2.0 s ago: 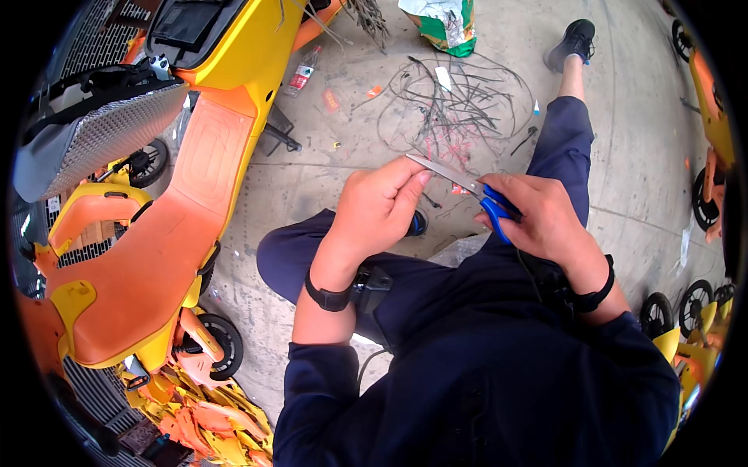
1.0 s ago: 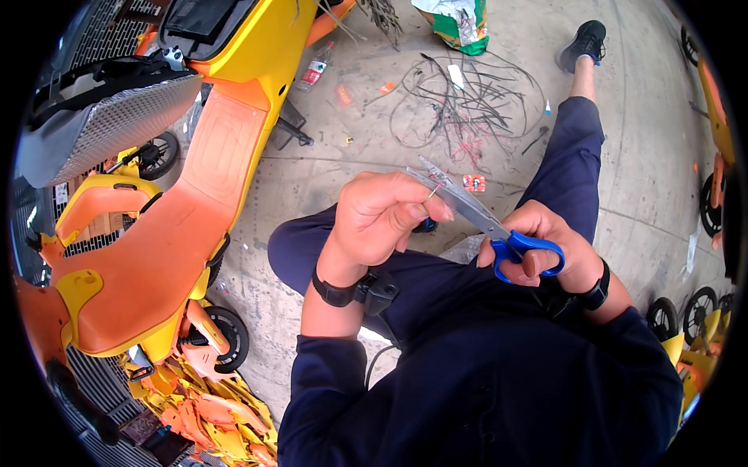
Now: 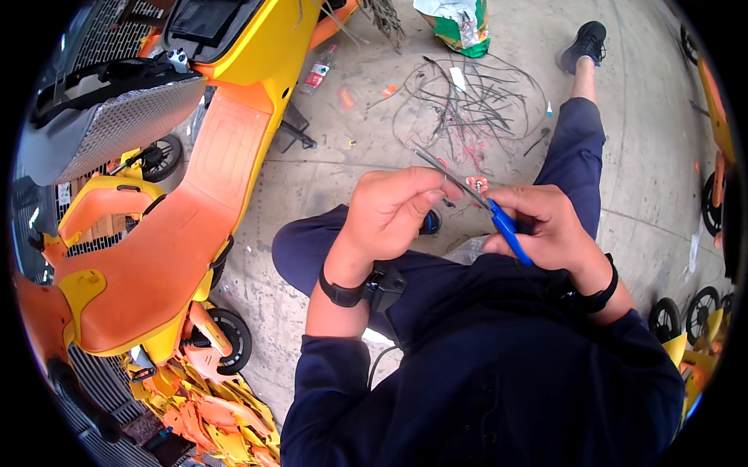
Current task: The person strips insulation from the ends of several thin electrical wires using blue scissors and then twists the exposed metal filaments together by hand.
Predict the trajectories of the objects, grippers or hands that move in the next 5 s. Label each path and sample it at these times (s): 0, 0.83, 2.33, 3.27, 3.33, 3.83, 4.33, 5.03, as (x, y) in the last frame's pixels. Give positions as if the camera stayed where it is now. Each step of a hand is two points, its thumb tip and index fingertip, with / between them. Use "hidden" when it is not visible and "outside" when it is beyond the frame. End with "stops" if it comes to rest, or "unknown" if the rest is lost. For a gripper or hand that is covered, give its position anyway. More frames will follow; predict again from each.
blue-handled scissors: (484, 203) (477, 231) (478, 183) (478, 199) (478, 204) (476, 226) (474, 197) (481, 237)
thin red wire: (444, 182) (421, 201) (452, 168) (447, 173) (447, 177) (434, 204) (440, 174) (438, 218)
left hand: (438, 191)/(448, 191) (405, 225)/(423, 240) (446, 181)/(448, 181) (439, 186)/(437, 185) (437, 191)/(436, 189) (422, 222)/(435, 222) (435, 196)/(442, 194) (431, 232)/(434, 231)
right hand: (490, 247)/(482, 200) (519, 264)/(465, 269) (488, 222)/(487, 172) (483, 234)/(484, 184) (482, 243)/(480, 191) (501, 283)/(462, 250) (485, 236)/(481, 188) (510, 286)/(469, 261)

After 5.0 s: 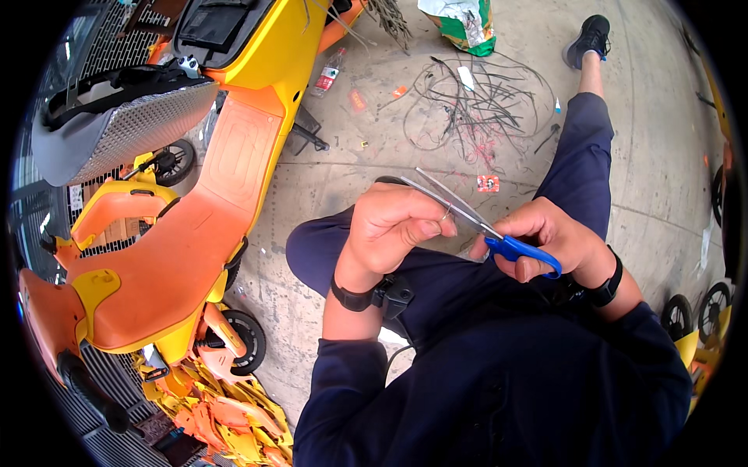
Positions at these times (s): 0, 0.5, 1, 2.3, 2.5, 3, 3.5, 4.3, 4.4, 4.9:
blue-handled scissors: (490, 231) (497, 224) (526, 188) (506, 167) (506, 168) (505, 169) (518, 169) (509, 174) (510, 185) (508, 176)
thin red wire: (446, 212) (456, 212) (442, 170) (444, 165) (448, 167) (444, 167) (449, 156) (445, 164) stops
left hand: (440, 227)/(444, 226) (437, 238)/(447, 239) (420, 195)/(440, 191) (439, 171)/(443, 162) (440, 171)/(445, 161) (441, 170)/(443, 159) stops
right hand: (518, 279)/(478, 256) (533, 271)/(481, 252) (525, 238)/(511, 194) (522, 191)/(514, 147) (522, 192)/(516, 146) (530, 184)/(515, 147) (529, 197)/(519, 157) (531, 196)/(520, 158) (525, 208)/(517, 169) (523, 203)/(518, 162)

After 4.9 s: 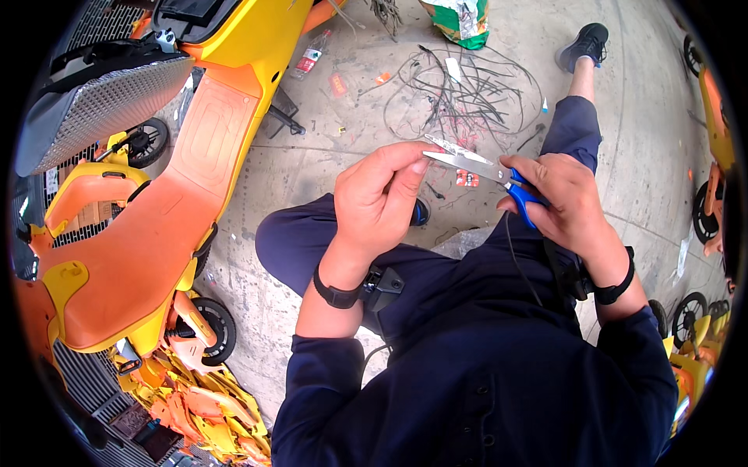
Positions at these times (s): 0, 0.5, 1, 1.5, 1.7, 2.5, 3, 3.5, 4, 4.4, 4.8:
blue-handled scissors: (499, 175) (501, 177) (499, 174) (496, 180) (498, 179) (503, 190) (505, 130) (485, 128) (480, 136) (481, 141) (479, 135)
thin red wire: (437, 156) (437, 156) (431, 158) (432, 158) (439, 154) (440, 153) (435, 148) (415, 144) (409, 141) (396, 135) (407, 143)
right hand: (513, 205)/(512, 161) (519, 203)/(514, 165) (517, 200)/(514, 162) (506, 219)/(504, 173) (511, 208)/(508, 168) (507, 216)/(507, 178) (496, 139)/(510, 135) (475, 138)/(491, 138) (473, 154)/(482, 148) (473, 156)/(486, 146) (453, 120)/(458, 121)

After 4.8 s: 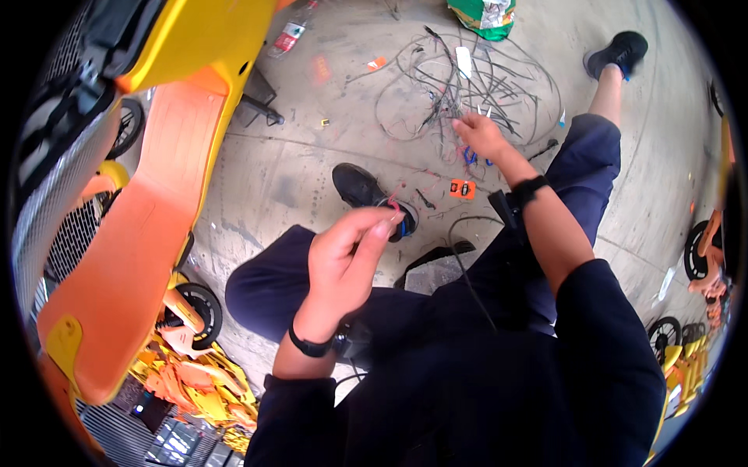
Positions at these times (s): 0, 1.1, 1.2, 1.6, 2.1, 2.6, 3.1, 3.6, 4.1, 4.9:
thin red wire: (394, 209) (493, 427) (498, 429) (500, 437) (499, 411) (503, 408) (497, 391) (504, 375) (498, 374) (492, 366)
left hand: (380, 227)/(387, 216) (444, 438)/(437, 443) (446, 446)/(442, 460) (479, 433)/(484, 442) (478, 409)/(482, 420) (476, 403)/(484, 405) (476, 388)/(488, 396) (471, 371)/(493, 383) (475, 375)/(486, 372) (474, 372)/(482, 362)
right hand: (457, 126)/(461, 126) (512, 434)/(487, 423) (517, 435)/(494, 425) (525, 438)/(501, 433) (509, 409)/(503, 405) (514, 414)/(507, 409) (508, 390)/(510, 399) (516, 373)/(518, 385) (509, 378)/(515, 382) (514, 358)/(519, 373)

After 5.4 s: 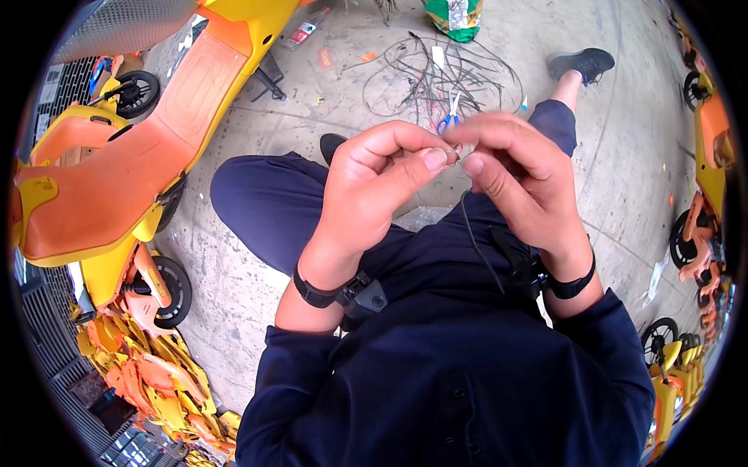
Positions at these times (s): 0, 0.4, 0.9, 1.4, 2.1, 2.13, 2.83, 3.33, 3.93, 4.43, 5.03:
thin red wire: (457, 155) (457, 152) (458, 157) (458, 161) (449, 156) (449, 153) (460, 173) (461, 206) (461, 198) (461, 204) (460, 175)
left hand: (436, 159)/(445, 151) (438, 162)/(436, 148) (436, 156)/(442, 144) (431, 157)/(442, 143) (435, 157)/(434, 148) (436, 156)/(434, 147) (435, 165)/(445, 148) (443, 188)/(455, 171) (442, 186)/(452, 172) (440, 193)/(454, 180) (437, 176)/(443, 161)
right hand: (469, 156)/(465, 134) (468, 154)/(467, 151) (469, 157)/(467, 151) (467, 159)/(467, 152) (464, 160)/(463, 151) (465, 159)/(464, 151) (481, 163)/(474, 163) (484, 190)/(473, 191) (483, 194)/(478, 191) (477, 188)/(480, 183) (489, 147)/(491, 169)

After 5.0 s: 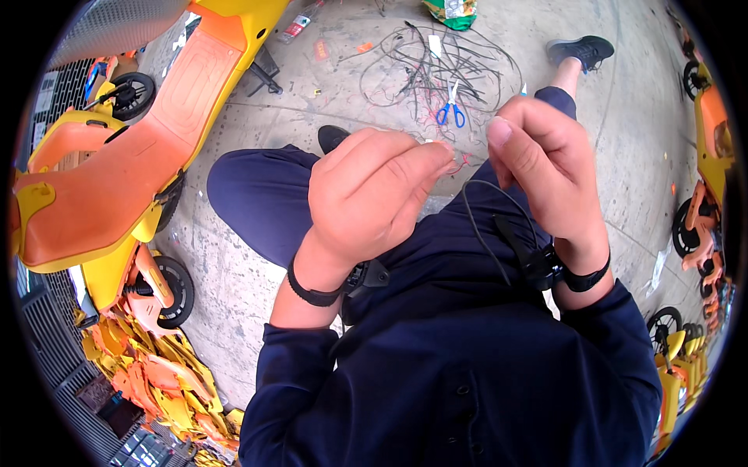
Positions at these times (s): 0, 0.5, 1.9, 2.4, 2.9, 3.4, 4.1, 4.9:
thin red wire: (462, 160) (463, 167) (454, 188) (464, 188) (469, 174) (457, 169) (466, 169) (487, 120)
left hand: (438, 162)/(443, 146) (443, 171)/(451, 160) (437, 194)/(460, 191) (432, 198)/(453, 190) (447, 181)/(442, 161) (432, 161)/(438, 161) (433, 158)/(444, 156) (428, 147)/(431, 115)
right hand: (491, 130)/(494, 153) (476, 149)/(484, 175) (509, 156)/(497, 176) (498, 165)/(486, 156) (477, 188)/(486, 176) (472, 174)/(475, 159) (479, 174)/(483, 155) (503, 127)/(494, 128)

